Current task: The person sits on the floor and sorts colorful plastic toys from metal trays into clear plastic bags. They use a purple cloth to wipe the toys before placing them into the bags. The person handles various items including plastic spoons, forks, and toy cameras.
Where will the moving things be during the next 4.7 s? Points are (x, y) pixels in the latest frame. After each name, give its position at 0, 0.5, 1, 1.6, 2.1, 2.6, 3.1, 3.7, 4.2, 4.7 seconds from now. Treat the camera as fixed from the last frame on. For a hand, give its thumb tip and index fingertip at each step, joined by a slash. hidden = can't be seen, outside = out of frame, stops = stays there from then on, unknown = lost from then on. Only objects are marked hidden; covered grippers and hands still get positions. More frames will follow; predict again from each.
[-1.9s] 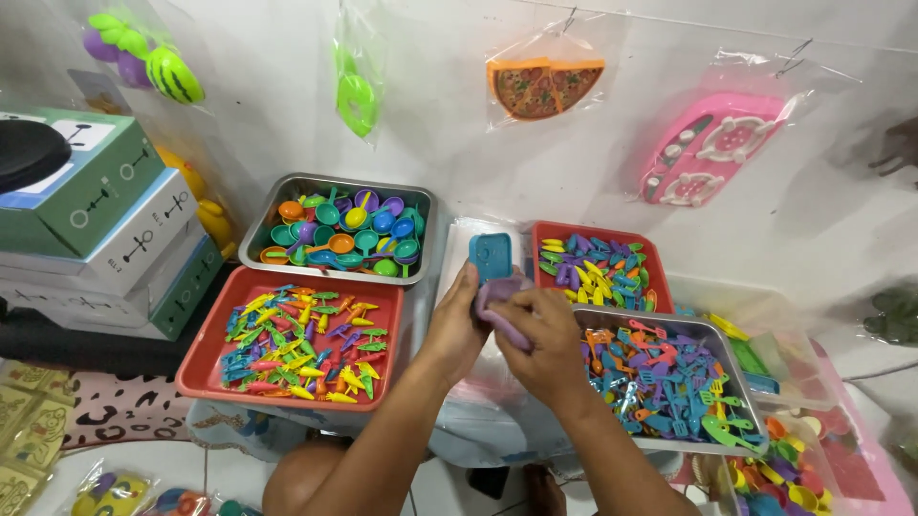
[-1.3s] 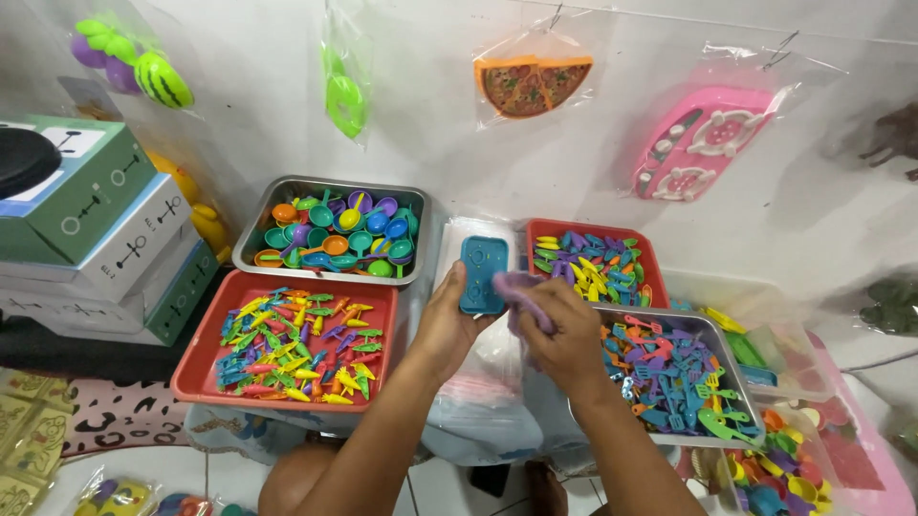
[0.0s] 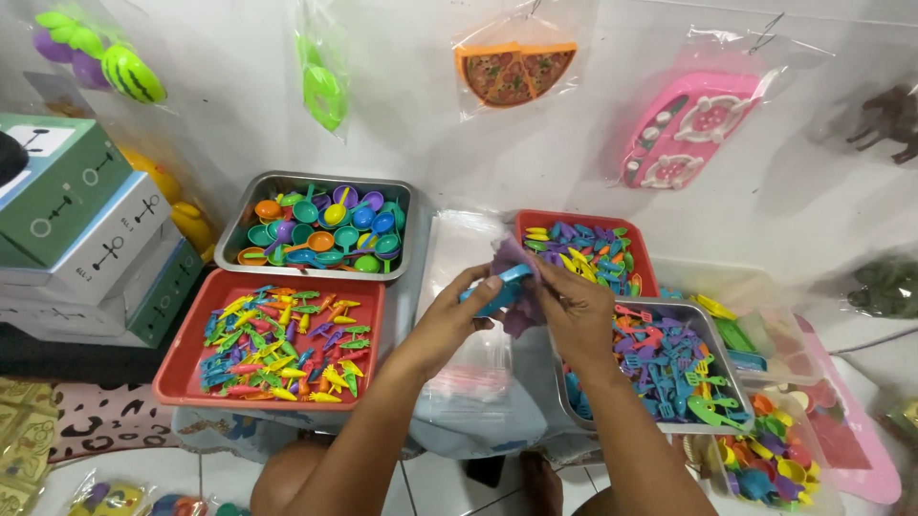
purple and grey cloth: (519, 284) (563, 286) (502, 308) (539, 293) (497, 280) (515, 343) (494, 309) (437, 302) hidden hidden
blue toy stove: (495, 290) (472, 313) hidden hidden hidden hidden hidden hidden (443, 317) (443, 317)
left hand: (498, 279)/(501, 273) (508, 316)/(473, 263) (514, 297)/(505, 294) (493, 294)/(500, 298) (485, 285)/(501, 302) (500, 319)/(514, 322) (494, 307)/(486, 292) (432, 291)/(423, 286) unknown
right hand: (532, 283)/(523, 261) (593, 263)/(589, 251) (513, 328)/(541, 276) (578, 260)/(572, 271) (487, 313)/(490, 285) (532, 320)/(521, 273) (592, 341)/(602, 335) outside/(683, 506) (744, 422)/(758, 420) (754, 371)/(757, 376)

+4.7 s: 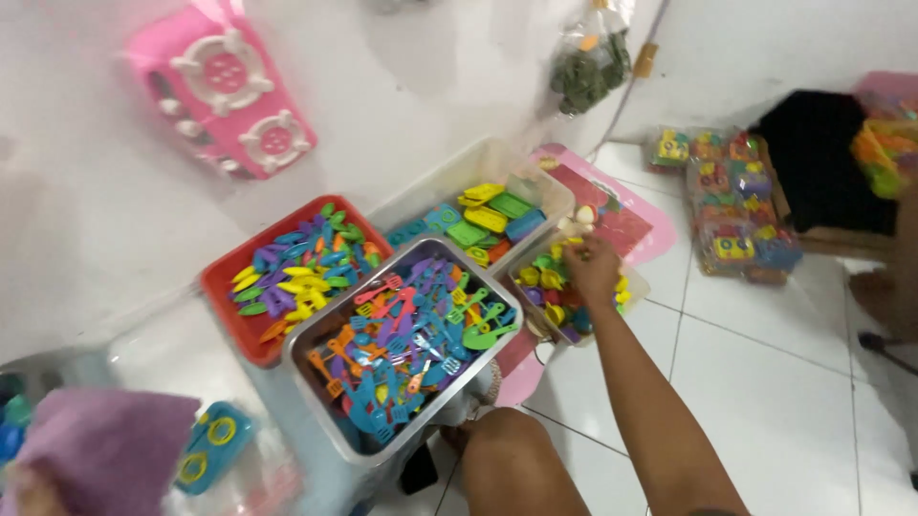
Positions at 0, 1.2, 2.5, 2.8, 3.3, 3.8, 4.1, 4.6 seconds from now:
purple and grey cloth: hidden outside (151, 509) (157, 486) (135, 493) (114, 473) (135, 458) (3, 494)
small orange toy pot: hidden (132, 451) (121, 463) (143, 460) (154, 487) (162, 438) (190, 455) (193, 444)
right hand: (564, 248)/(570, 249) (137, 484)/(107, 429) (116, 505)/(95, 450) (156, 486)/(107, 451) outside/(128, 476) (179, 453)/(115, 427) (179, 472)/(164, 420) (191, 476)/(188, 433)

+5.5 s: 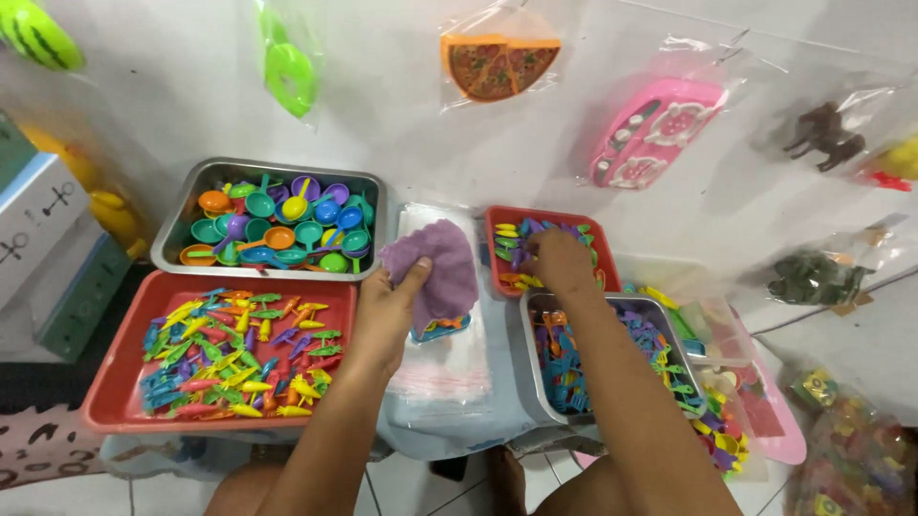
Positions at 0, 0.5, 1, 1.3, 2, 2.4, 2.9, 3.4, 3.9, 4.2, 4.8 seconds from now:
purple and grey cloth: (435, 271) (456, 266) (476, 289) (479, 299) (484, 295) (491, 291) (479, 283) (485, 302) (471, 294) (468, 297) (431, 274)
purple toy vegetable pair: hidden (505, 263) (481, 284) (492, 296) (487, 290) (500, 285) (482, 274) (497, 305) (494, 281) (482, 283) (468, 278)
left hand: (427, 257)/(428, 261) (430, 247)/(453, 260) (474, 283)/(476, 270) (480, 287)/(479, 281) (473, 302)/(467, 279) (484, 310)/(484, 280) (477, 303)/(472, 275) (485, 287)/(480, 286) (483, 301)/(479, 286) (460, 289)/(464, 278) (414, 265)/(425, 258)
right hand: (524, 267)/(530, 253) (518, 258)/(518, 244) (515, 264)/(509, 238) (513, 286)/(503, 272) (509, 302)/(501, 273) (499, 288)/(494, 287) (482, 297)/(483, 284) (488, 281)/(483, 290) (486, 290)/(492, 258) (485, 279)/(485, 258) (474, 274)/(474, 255)

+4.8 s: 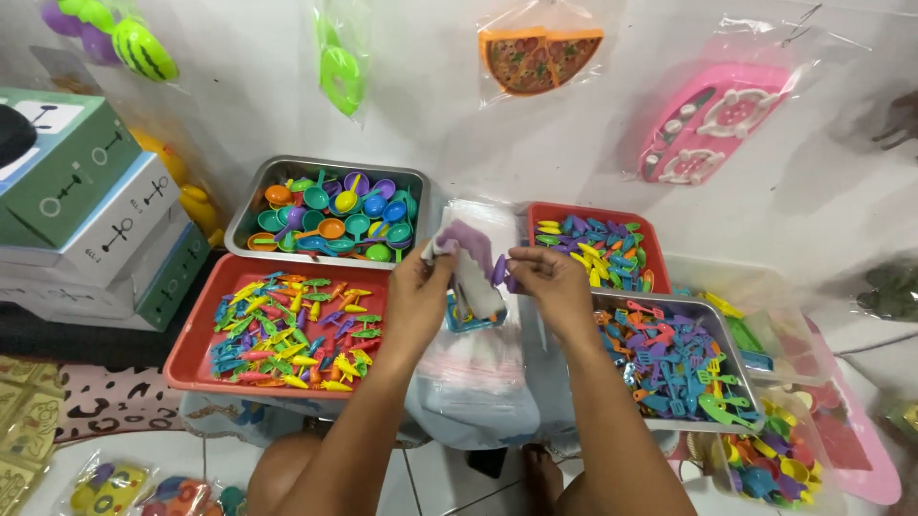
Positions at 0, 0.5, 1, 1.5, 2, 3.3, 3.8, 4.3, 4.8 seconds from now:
purple and grey cloth: (466, 267) (448, 265) (484, 270) (495, 275) (548, 291) (505, 314) (514, 301) (516, 290) (498, 304)
purple toy vegetable pair: (503, 274) (507, 292) stops
blue toy cutlery set: hidden hidden hidden (653, 305) (584, 305) (539, 308) (547, 289) (541, 267) (522, 276)
left hand: (451, 257)/(461, 251) (434, 249)/(426, 245) (454, 252)/(467, 251) (464, 254)/(478, 252) (494, 278)/(539, 283) (524, 286)/(520, 306) (506, 271)/(511, 292) (507, 277)/(520, 277) (511, 284)/(504, 283)
right hand: (510, 271)/(511, 252) (558, 276)/(562, 262) (624, 332)/(632, 319) (662, 302)/(665, 295) (590, 278)/(589, 276) (538, 300)/(536, 282) (566, 277)/(565, 265) (557, 263)/(563, 260) (532, 281)/(535, 273)

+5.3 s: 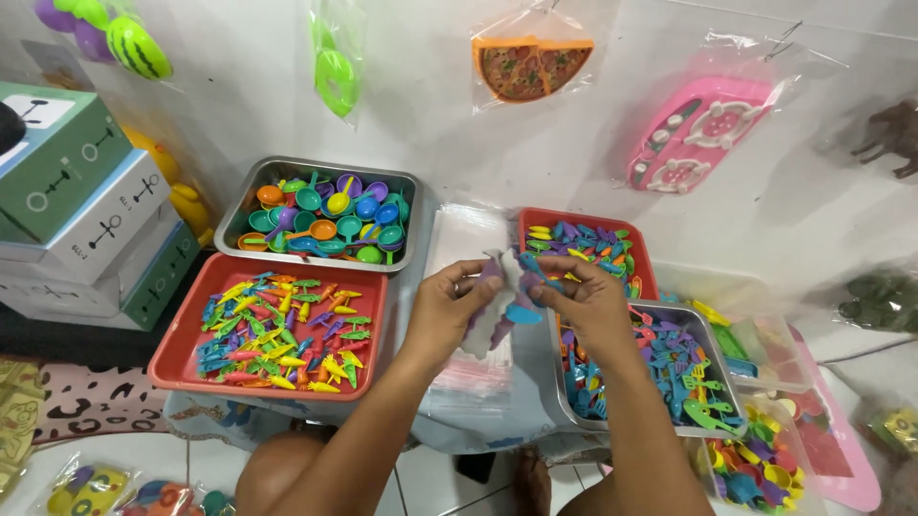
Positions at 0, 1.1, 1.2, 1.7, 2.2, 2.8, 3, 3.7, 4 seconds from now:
purple and grey cloth: (493, 302) (505, 305) (503, 313) (490, 303) (496, 312) (462, 285) (436, 286) (498, 300) (498, 300)
blue toy cutlery set: (529, 290) (531, 330) (532, 331) (538, 296) (524, 291) (525, 277) (511, 316) (504, 349) (504, 349)
left hand: (499, 285)/(494, 268) (523, 315)/(515, 314) (520, 322)/(517, 316) (500, 280)/(498, 301) (514, 301)/(503, 301) (467, 279)/(464, 284) (418, 243)/(431, 253) (474, 294)/(480, 273) (472, 284)/(473, 279)
right hand: (527, 292)/(534, 259) (531, 300)/(530, 279) (529, 305)/(527, 286) (559, 272)/(562, 266) (533, 276)/(540, 270) (539, 277)/(543, 269) (521, 308)/(520, 298) (526, 283)/(527, 273) (525, 287)/(523, 277)

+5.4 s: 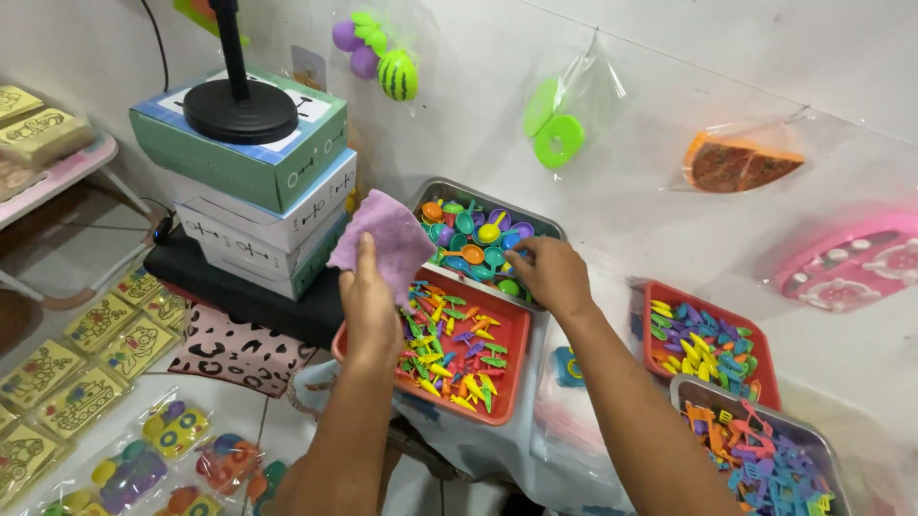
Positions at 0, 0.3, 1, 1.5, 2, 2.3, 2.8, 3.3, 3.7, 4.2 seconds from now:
purple and grey cloth: (384, 244) (386, 239) (450, 248) (600, 327) (698, 375) (678, 384) (661, 390) (646, 391) (635, 374) (662, 376)
teal toy frying pan: hidden hidden (542, 215) (637, 319) (724, 350) (680, 358) (675, 357) (670, 356) (667, 355) (654, 356)
left hand: (367, 222)/(371, 242) (369, 218)/(376, 239) (433, 235)/(443, 241) (642, 342)/(623, 317) (672, 369)/(698, 360) (683, 358)/(670, 334) (656, 357)/(656, 337) (645, 377)/(642, 356) (631, 350)/(631, 312) (653, 363)/(664, 359)
right hand: (514, 260)/(517, 256) (492, 260)/(505, 257) (542, 231)/(544, 216) (637, 340)/(651, 332) (719, 371)/(729, 347) (687, 386)/(688, 355) (672, 394)/(668, 362) (660, 393)/(648, 370) (681, 377)/(685, 347) (651, 384)/(675, 366)

